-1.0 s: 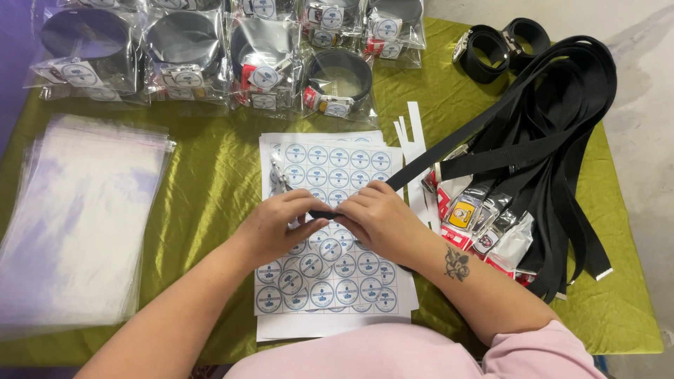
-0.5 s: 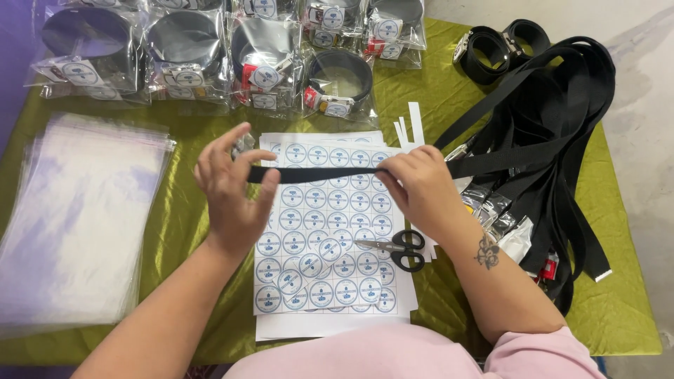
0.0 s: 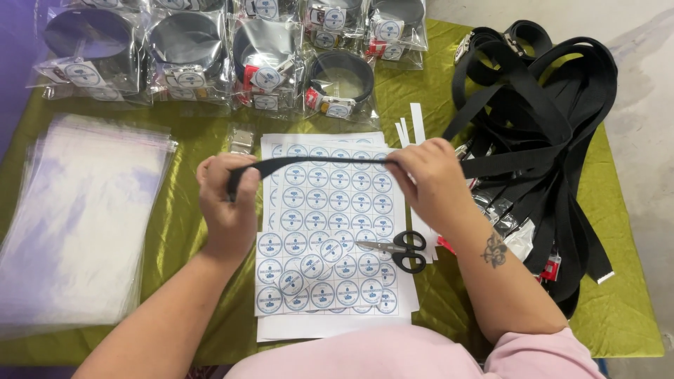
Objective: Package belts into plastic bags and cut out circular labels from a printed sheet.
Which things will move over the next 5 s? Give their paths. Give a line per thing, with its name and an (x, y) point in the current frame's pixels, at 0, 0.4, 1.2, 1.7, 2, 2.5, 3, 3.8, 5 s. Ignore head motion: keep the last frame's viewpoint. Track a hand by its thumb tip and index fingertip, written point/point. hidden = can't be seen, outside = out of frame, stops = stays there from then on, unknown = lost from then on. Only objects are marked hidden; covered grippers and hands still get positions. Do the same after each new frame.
black belt with silver buckle: (342, 160) (344, 187) (280, 171) (282, 207) (285, 209) (288, 218) (276, 207) (324, 215) (314, 203)
bunch of black belts with tagged buckles: (532, 153) (532, 153) (532, 153) (512, 138) (528, 120) (543, 157) stops
left hand: (253, 171)/(257, 174) (337, 219)/(333, 178) (114, 191)/(136, 185) (194, 189)/(208, 197) (202, 191)/(213, 200) (214, 195)/(226, 211) (213, 195)/(225, 211) (310, 203)/(306, 204) (324, 212)/(317, 193)
right hand: (386, 166)/(384, 162) (367, 193)/(368, 191) (426, 177)/(433, 172) (454, 135)/(483, 65) (534, 87)/(553, 75) (424, 189)/(415, 173) (412, 192)/(407, 186) (414, 150)/(418, 143) (353, 212)/(342, 210)

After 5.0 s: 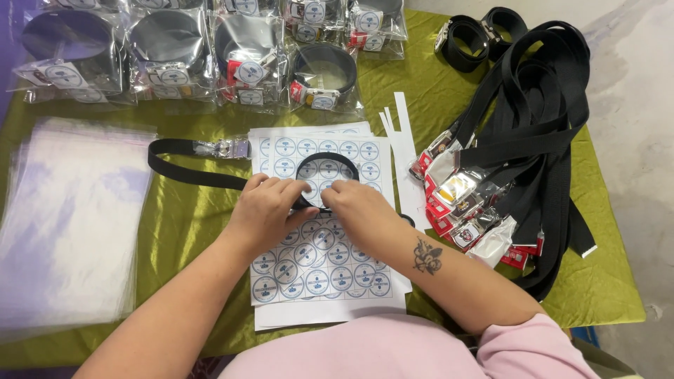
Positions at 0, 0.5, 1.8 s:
black belt with silver buckle: (303, 200) (316, 197) (316, 206)
right hand: (343, 208)/(332, 206) (349, 201)/(343, 198) (335, 204)/(336, 180)

